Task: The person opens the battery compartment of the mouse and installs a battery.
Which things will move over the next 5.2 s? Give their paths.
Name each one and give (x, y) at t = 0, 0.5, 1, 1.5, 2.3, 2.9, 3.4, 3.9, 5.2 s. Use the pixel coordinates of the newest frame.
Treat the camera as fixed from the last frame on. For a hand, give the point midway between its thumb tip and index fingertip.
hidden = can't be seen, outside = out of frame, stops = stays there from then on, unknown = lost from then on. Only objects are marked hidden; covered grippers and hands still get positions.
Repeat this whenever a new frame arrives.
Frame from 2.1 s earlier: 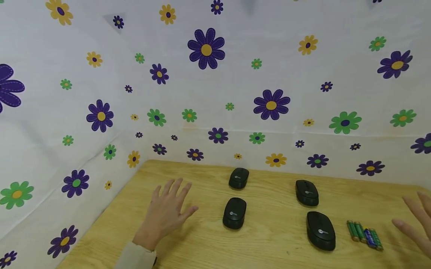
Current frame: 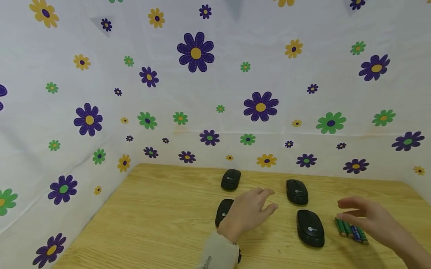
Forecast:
black wireless mouse: (310, 228) (310, 228) (310, 228) (310, 228) (310, 228) (311, 227) (310, 223) (303, 220) (277, 220)
left hand: (274, 197) (280, 203) (285, 208) (295, 214) (300, 219) (302, 221) (301, 217) (294, 213) (269, 213)
right hand: (334, 204) (329, 207) (327, 210) (320, 216) (316, 218) (313, 220) (312, 215) (307, 212) (284, 214)

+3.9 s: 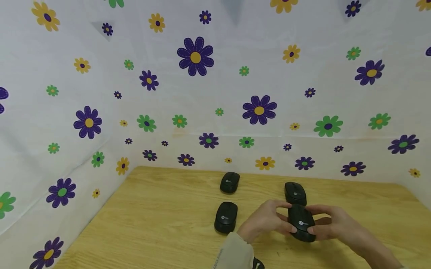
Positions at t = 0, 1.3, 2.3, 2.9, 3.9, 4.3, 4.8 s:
black wireless mouse: (302, 223) (276, 222) (270, 223) (270, 217) (270, 222) stops
left hand: (293, 215) (268, 215) (261, 216) (261, 213) (264, 209) stops
right hand: (306, 214) (282, 216) (275, 217) (276, 209) (275, 204) (272, 205) (271, 205)

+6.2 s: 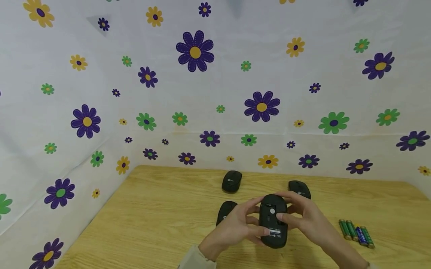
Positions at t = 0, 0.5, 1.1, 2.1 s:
black battery cover: (280, 203) (288, 188) (299, 197) (314, 212)
right hand: (274, 202) (288, 186) (300, 194) (314, 208)

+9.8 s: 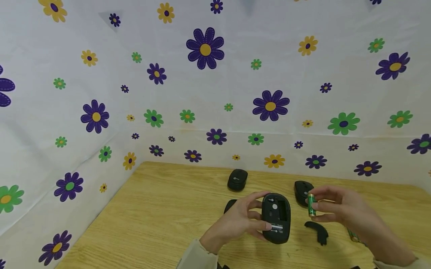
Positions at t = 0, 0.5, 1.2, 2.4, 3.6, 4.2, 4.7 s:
green AA battery: (312, 205) (303, 202) (295, 201) (285, 205) (281, 211) (284, 212) (284, 213)
right hand: (307, 198) (301, 195) (292, 193) (287, 194) (282, 198) (277, 199) (277, 200)

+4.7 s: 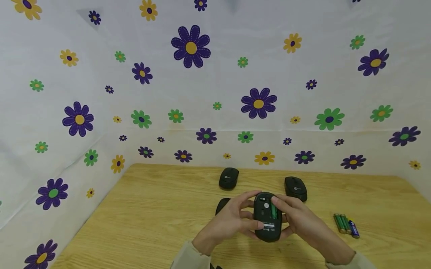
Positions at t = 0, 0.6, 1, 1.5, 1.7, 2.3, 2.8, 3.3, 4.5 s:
black wireless mouse: (267, 217) (268, 218) (269, 219) (273, 218) (276, 217) (286, 218) (292, 218) (292, 220) (294, 226)
green AA battery: (274, 209) (274, 212) (275, 214) (279, 213) (282, 211) (291, 212) (297, 212) (296, 213) (298, 218)
left hand: (262, 205) (262, 206) (264, 207) (268, 206) (270, 205) (280, 205) (285, 207) (285, 214) (277, 205)
right hand: (267, 196) (266, 197) (268, 199) (273, 200) (275, 199) (286, 199) (295, 201) (298, 210) (305, 205)

